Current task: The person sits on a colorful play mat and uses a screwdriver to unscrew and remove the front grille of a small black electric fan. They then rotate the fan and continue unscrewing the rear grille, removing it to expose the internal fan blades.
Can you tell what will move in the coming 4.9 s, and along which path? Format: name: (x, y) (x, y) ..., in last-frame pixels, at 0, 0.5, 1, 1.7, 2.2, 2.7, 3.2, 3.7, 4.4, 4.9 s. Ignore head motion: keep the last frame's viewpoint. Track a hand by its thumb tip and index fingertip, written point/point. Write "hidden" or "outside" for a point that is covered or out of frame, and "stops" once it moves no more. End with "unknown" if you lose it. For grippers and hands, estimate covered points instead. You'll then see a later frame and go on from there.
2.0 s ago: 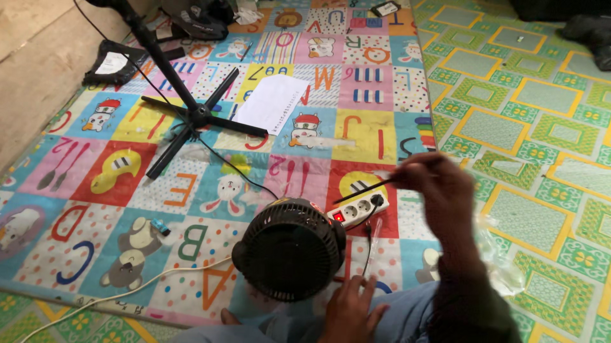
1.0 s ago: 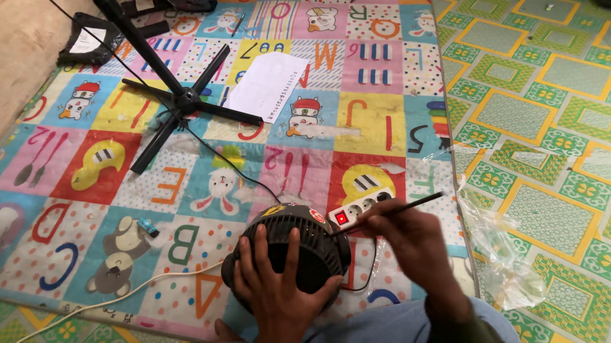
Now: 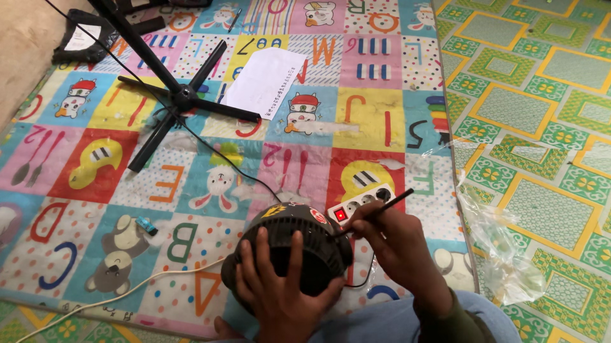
small black electric fan with stickers: (287, 256) (292, 263) (296, 266) (299, 268) stops
long thin black brush-like tool: (374, 213) (356, 201) (367, 198) (376, 201) (370, 200) (370, 200) (372, 199) (370, 203) (376, 203) (377, 200)
left hand: (341, 276)/(298, 234) (352, 281)/(310, 242) (359, 289)/(318, 248) (360, 291)/(322, 251) (363, 292)/(323, 253) (364, 293)/(326, 255) stops
right hand: (360, 222)/(358, 221) (338, 239)/(343, 233) (347, 240)/(349, 235) (352, 242)/(353, 237) (351, 244)/(354, 238) (352, 245)/(355, 241) (352, 245)/(356, 240) (352, 247)/(355, 240) stops

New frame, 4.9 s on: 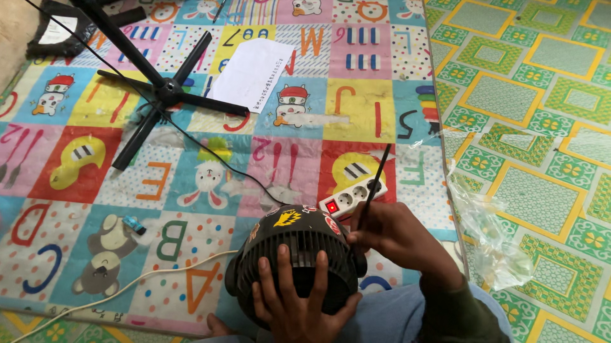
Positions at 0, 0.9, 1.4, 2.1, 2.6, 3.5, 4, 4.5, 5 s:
long thin black brush-like tool: (371, 194) (407, 228) (415, 247) (407, 232) (407, 225) (403, 219) (399, 229) (400, 227) (400, 220)
left hand: (359, 292)/(322, 254) (361, 290)/(323, 255) (360, 290)/(321, 255) (361, 291)/(324, 259) (364, 296)/(331, 263) stops
right hand: (352, 244)/(352, 234) (364, 260)/(369, 256) (365, 271)/(372, 264) (363, 255)/(369, 253) (368, 251)/(375, 251) (368, 255)/(374, 255) (365, 265)/(371, 263) (366, 263)/(371, 264) (368, 252)/(373, 254)

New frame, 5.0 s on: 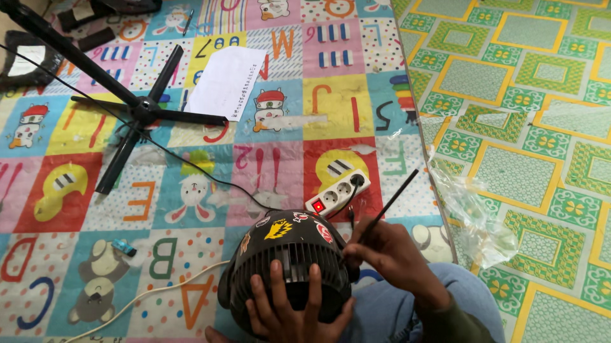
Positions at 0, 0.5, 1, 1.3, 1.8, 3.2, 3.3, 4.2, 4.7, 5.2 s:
small black electric fan with stickers: (287, 272) (289, 273) (289, 272) (291, 272) (294, 272) (302, 274) (300, 273) (302, 272) stops
long thin black brush-like tool: (380, 215) (379, 221) (386, 218) (383, 220) (388, 231) (419, 216) (416, 217) (398, 236) (424, 221) (407, 239)
left hand: (351, 295)/(315, 268) (353, 295)/(316, 268) (352, 296)/(317, 269) (355, 297)/(322, 270) (358, 298)/(326, 272) (369, 306)/(342, 278) (368, 304)/(339, 277) (368, 305)/(340, 277) (369, 304)/(320, 283) (370, 306)/(323, 284)
right hand: (351, 250)/(357, 251) (350, 257)/(357, 256) (351, 248)/(355, 244) (349, 254)/(355, 252) (355, 267)/(363, 264) (380, 253)/(386, 249) (375, 250)/(379, 245) (354, 268)/(363, 266) (377, 251)/(383, 247) (360, 275)/(371, 270)

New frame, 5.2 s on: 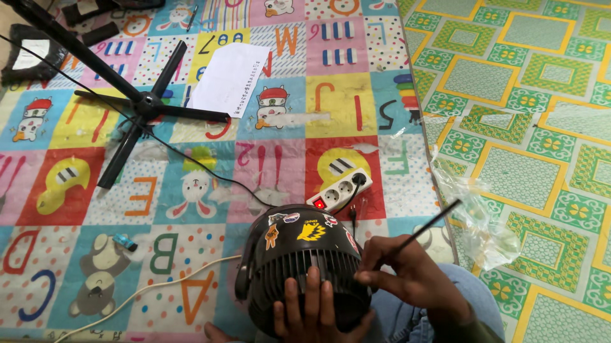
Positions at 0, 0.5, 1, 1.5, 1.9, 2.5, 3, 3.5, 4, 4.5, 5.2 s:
small black electric fan with stickers: (307, 271) (312, 270) (315, 269) (315, 269) (317, 268) (323, 265) (320, 265) (321, 265) (322, 264) (322, 265) (334, 260)
long thin black brush-like tool: (410, 239) (412, 236) (427, 225) (439, 223) (418, 231) (456, 237) (423, 227) (427, 213) (418, 207) (421, 205) (399, 197)
left hand: (371, 306)/(325, 283) (376, 313)/(339, 290) (376, 313)/(342, 290) (376, 314)/(342, 290) (379, 315)/(350, 293) (388, 315)/(372, 292) (386, 311)/(373, 286) (386, 306)/(372, 281) (387, 306)/(372, 281) (388, 308)/(374, 282) (401, 312)/(406, 290)
right hand: (362, 275)/(372, 270) (366, 270)/(377, 265) (374, 255)/(383, 250) (387, 255)/(394, 251) (374, 272)/(383, 266) (389, 252)/(396, 248) (373, 250)/(381, 245) (370, 241)/(378, 237) (366, 247)/(373, 242) (371, 241)/(379, 240) (360, 243)/(367, 234)

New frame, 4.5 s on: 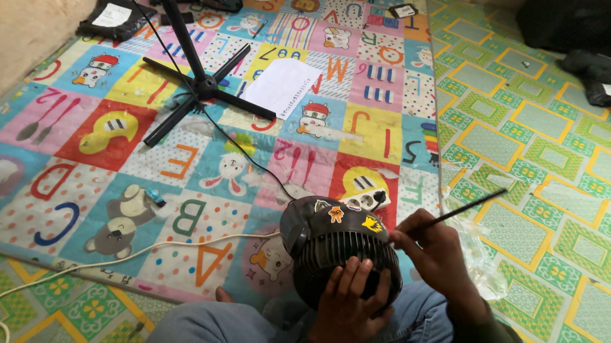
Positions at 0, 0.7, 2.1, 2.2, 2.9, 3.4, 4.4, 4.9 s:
small black electric fan with stickers: (340, 255) (353, 252) stops
long thin black brush-like tool: (446, 216) (429, 205) (389, 210) (400, 197) (399, 196) (395, 195) (377, 198) (349, 206)
left hand: (392, 308)/(389, 276) (405, 311)/(417, 289) (403, 314)/(420, 292) (404, 313)/(421, 292) (403, 316)/(421, 293) (406, 317)/(419, 291) stops
right hand: (394, 240)/(401, 240) (386, 238)/(393, 232) (365, 241)/(375, 233) (369, 237)/(377, 230) (370, 239)/(377, 233) (367, 239)/(375, 232) (351, 225)/(359, 220) (338, 240)/(352, 233)

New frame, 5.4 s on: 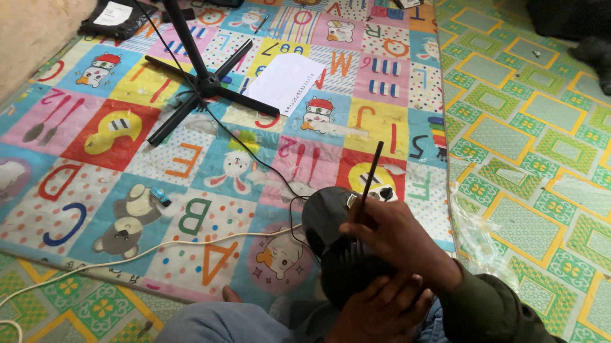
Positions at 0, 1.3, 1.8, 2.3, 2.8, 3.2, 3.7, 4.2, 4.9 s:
small black electric fan with stickers: (360, 251) (365, 257) (357, 251) (360, 269) stops
long thin black brush-like tool: (366, 191) (379, 203) (434, 195) (462, 264) (450, 269) (453, 282) (451, 281) (462, 276) (437, 259)
left hand: (415, 319)/(426, 295) (320, 292)/(313, 279) (315, 274)/(300, 256) (368, 314)/(321, 256) (371, 314)/(325, 259) stops
right hand: (344, 233)/(357, 228) (356, 248)/(363, 243) (395, 211)/(398, 213) (402, 285)/(408, 282) (390, 287)/(404, 283) (391, 286)/(403, 282) (389, 293)/(403, 288) (394, 286)/(404, 281) (381, 276)/(394, 270)

